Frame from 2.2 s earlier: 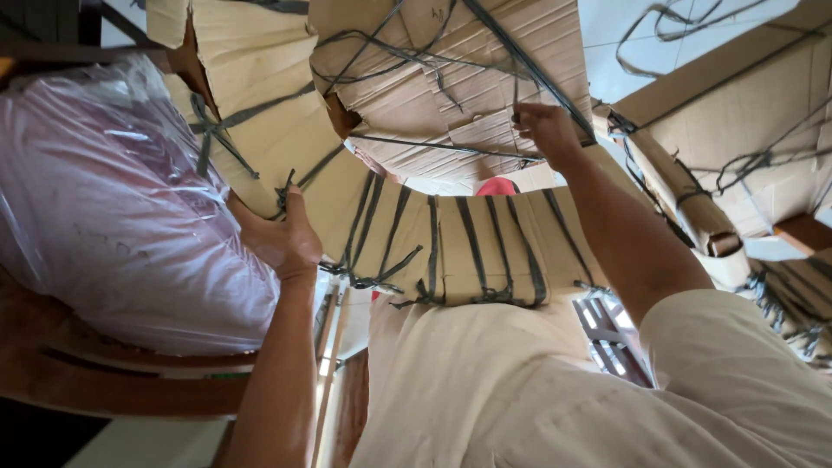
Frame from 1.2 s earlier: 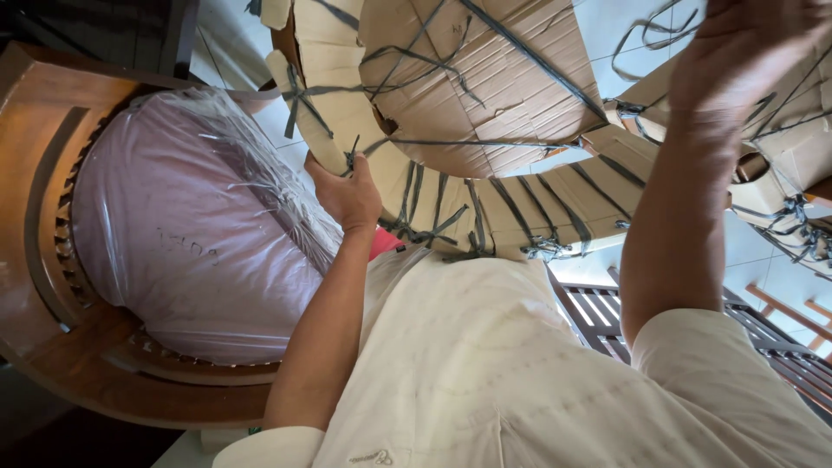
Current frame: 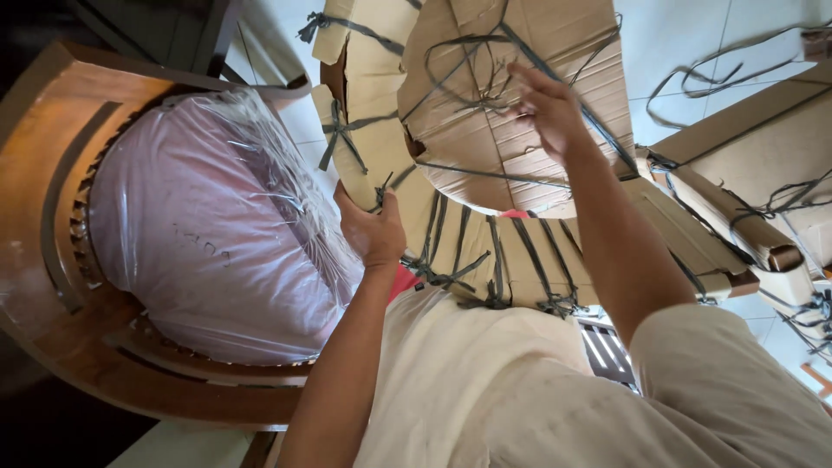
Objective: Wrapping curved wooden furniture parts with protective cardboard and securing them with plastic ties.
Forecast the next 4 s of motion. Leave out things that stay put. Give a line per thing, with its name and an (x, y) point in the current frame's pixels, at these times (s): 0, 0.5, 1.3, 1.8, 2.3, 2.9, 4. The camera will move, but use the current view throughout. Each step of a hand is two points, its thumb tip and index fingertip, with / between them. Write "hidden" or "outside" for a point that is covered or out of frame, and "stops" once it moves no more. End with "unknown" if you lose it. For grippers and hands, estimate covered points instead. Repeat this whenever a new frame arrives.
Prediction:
dark plastic tie strip: (487, 58) (563, 126) (500, 196) (454, 254) (460, 274) (471, 147) (386, 202)
thin dark plastic tie strip: (465, 85) (519, 137) (506, 108) stops
left hand: (386, 192)/(346, 177) (388, 205)/(330, 188) (460, 242)/(455, 239) (415, 262)/(412, 267) (388, 265)/(388, 296) (346, 216)/(357, 228) (300, 259)/(318, 254)
right hand: (522, 93)/(512, 68) (596, 183)/(586, 131) (533, 215)/(552, 174) (454, 256)/(455, 255) (445, 275)/(453, 281) (478, 155)/(479, 163) (488, 164)/(494, 181)

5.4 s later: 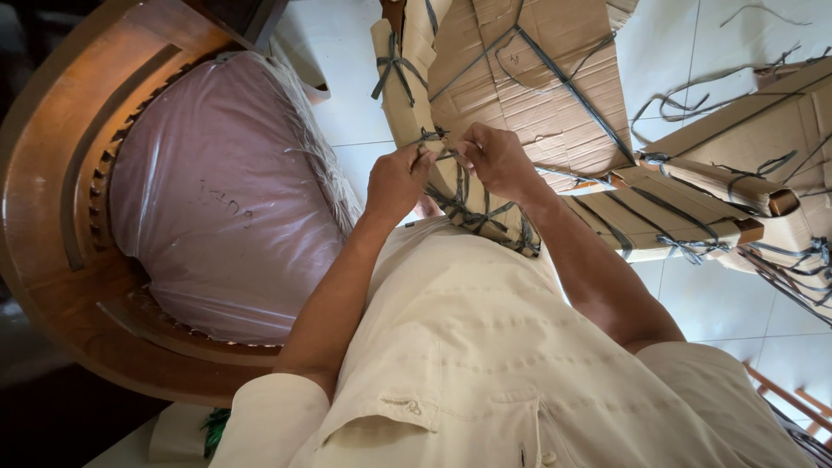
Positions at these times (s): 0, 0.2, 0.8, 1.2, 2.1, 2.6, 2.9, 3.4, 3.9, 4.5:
dark plastic tie strip: (442, 155) (441, 158) (420, 157) (417, 165) (419, 166) (419, 169) (423, 166) (443, 155) (429, 150) (421, 149)
left hand: (429, 154)/(430, 158) (427, 153)/(427, 162) (411, 143)/(419, 170) (409, 148)/(407, 139) (418, 178)/(413, 180) (409, 177)/(408, 188) (396, 181)/(401, 192) (431, 151)/(435, 149) (428, 157)/(433, 156) (420, 145)/(426, 151)
right hand: (462, 142)/(464, 153) (457, 146)/(456, 159) (427, 166)/(420, 142) (424, 176)/(427, 175) (426, 163)/(431, 163) (430, 158)/(437, 161) (445, 150)/(456, 158) (459, 144)/(462, 158) (441, 150)/(431, 146) (427, 153)/(429, 150)

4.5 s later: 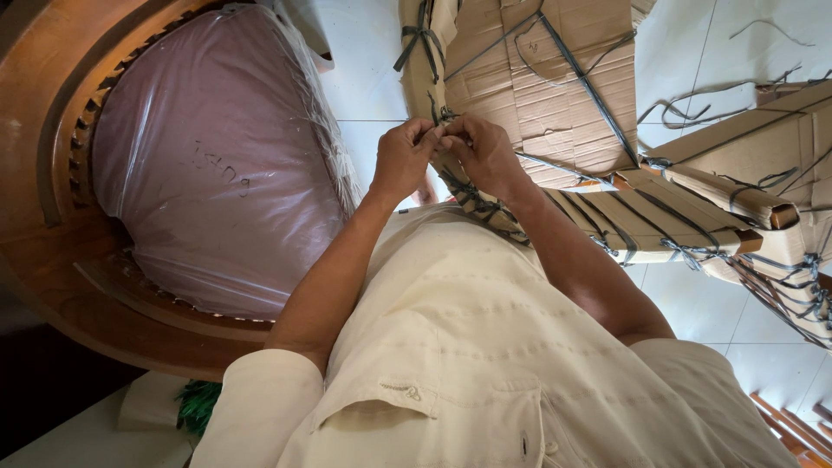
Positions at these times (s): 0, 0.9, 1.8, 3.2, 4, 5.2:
left hand: (438, 128)/(442, 135) (432, 143)/(420, 103) (427, 144)/(424, 121) (403, 151)/(400, 140) (554, 171)/(558, 161) (575, 211)/(555, 211)
right hand: (444, 137)/(445, 134) (444, 137)/(446, 134) (443, 143)/(440, 144) (501, 130)/(494, 131) (560, 234)/(557, 226) (713, 356)/(706, 341)

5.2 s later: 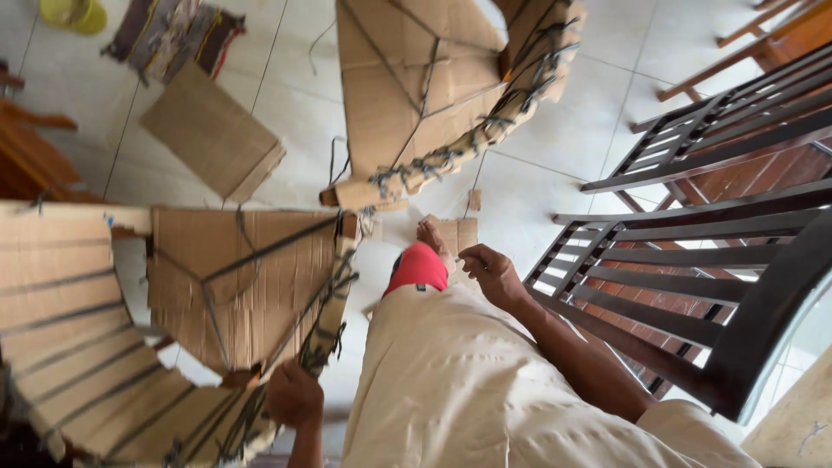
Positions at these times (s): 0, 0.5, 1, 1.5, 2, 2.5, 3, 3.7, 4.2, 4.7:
cardboard-wrapped curved chair: (435, 85) (435, 85) (435, 85) (435, 85) (435, 85) (435, 85) (435, 85) (438, 75) (459, 64) (463, 79)
right hand: (471, 262)/(461, 258) (520, 163)/(512, 159) (582, 83)/(573, 82) outside outside outside outside outside outside outside

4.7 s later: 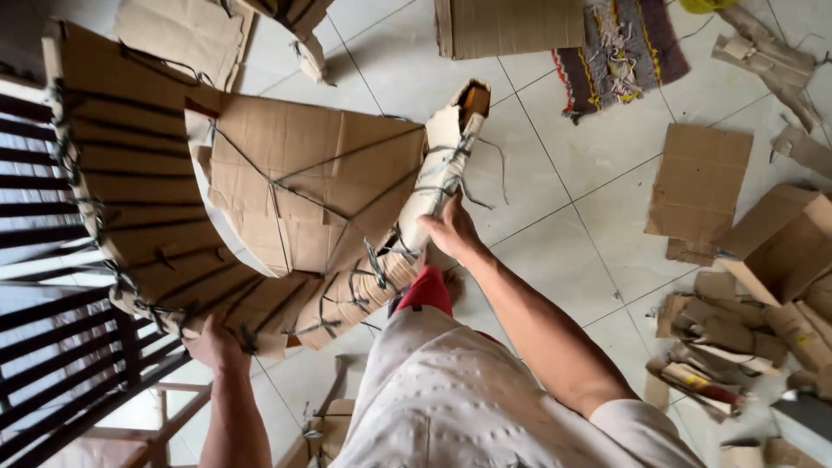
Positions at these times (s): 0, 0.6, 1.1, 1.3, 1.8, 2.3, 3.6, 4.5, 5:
cardboard-wrapped curved chair: (289, 13) (289, 13) (289, 13) (289, 13) (289, 13) outside outside outside outside
cardboard-wrapped curved chair: (296, 202) (296, 180) (289, 191) (289, 191) (289, 191) (289, 191) (289, 191) (285, 185) (279, 191)
left hand: (222, 311)/(193, 316) (227, 286)/(183, 322) (447, 74)/(409, 75) (459, 56)/(425, 69) (462, 76)/(421, 82) (472, 64)/(439, 86) (385, 14)/(385, 43) (394, 133)/(415, 182) (407, 150)/(411, 160)
right hand: (420, 216)/(454, 192) (514, 137)/(510, 128) (645, 52)/(644, 60) outside outside outside outside outside outside

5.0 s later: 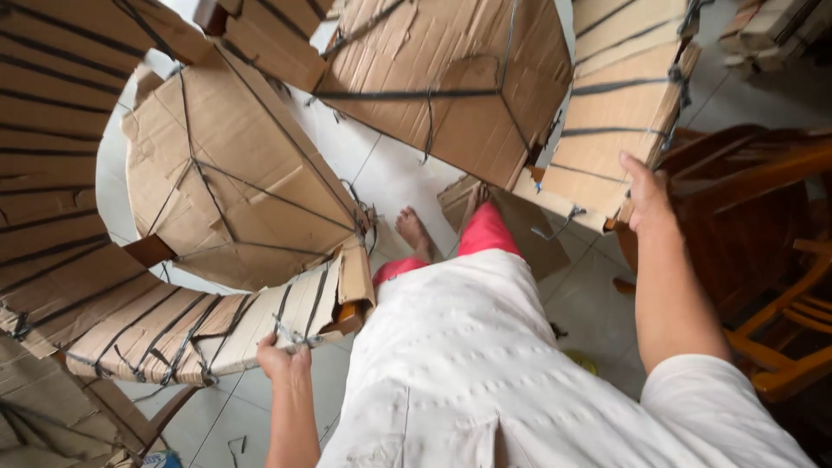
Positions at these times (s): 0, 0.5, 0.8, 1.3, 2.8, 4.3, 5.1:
cardboard-wrapped curved chair: (452, 68) (448, 78) (456, 88) (465, 94) (429, 100) stops
cardboard-wrapped curved chair: (202, 195) (202, 208) (205, 205) (202, 217) (202, 264) (129, 375) (129, 375)
thin dark plastic tie strip: (432, 85) (432, 85) (432, 85) (432, 85) (346, 171) (207, 337) (181, 413)
left hand: (274, 339)/(277, 337) (277, 346)/(274, 354) (278, 345)/(277, 342) (283, 344)/(280, 352) (284, 361)/(289, 362) (250, 433)/(259, 440) (215, 381)/(218, 376)
right hand: (619, 160)/(622, 162) (617, 163)/(638, 169) (623, 162)/(626, 158) (635, 157)/(684, 170) (358, 145)/(360, 141) (227, 308)/(242, 306) (202, 383)/(214, 381)

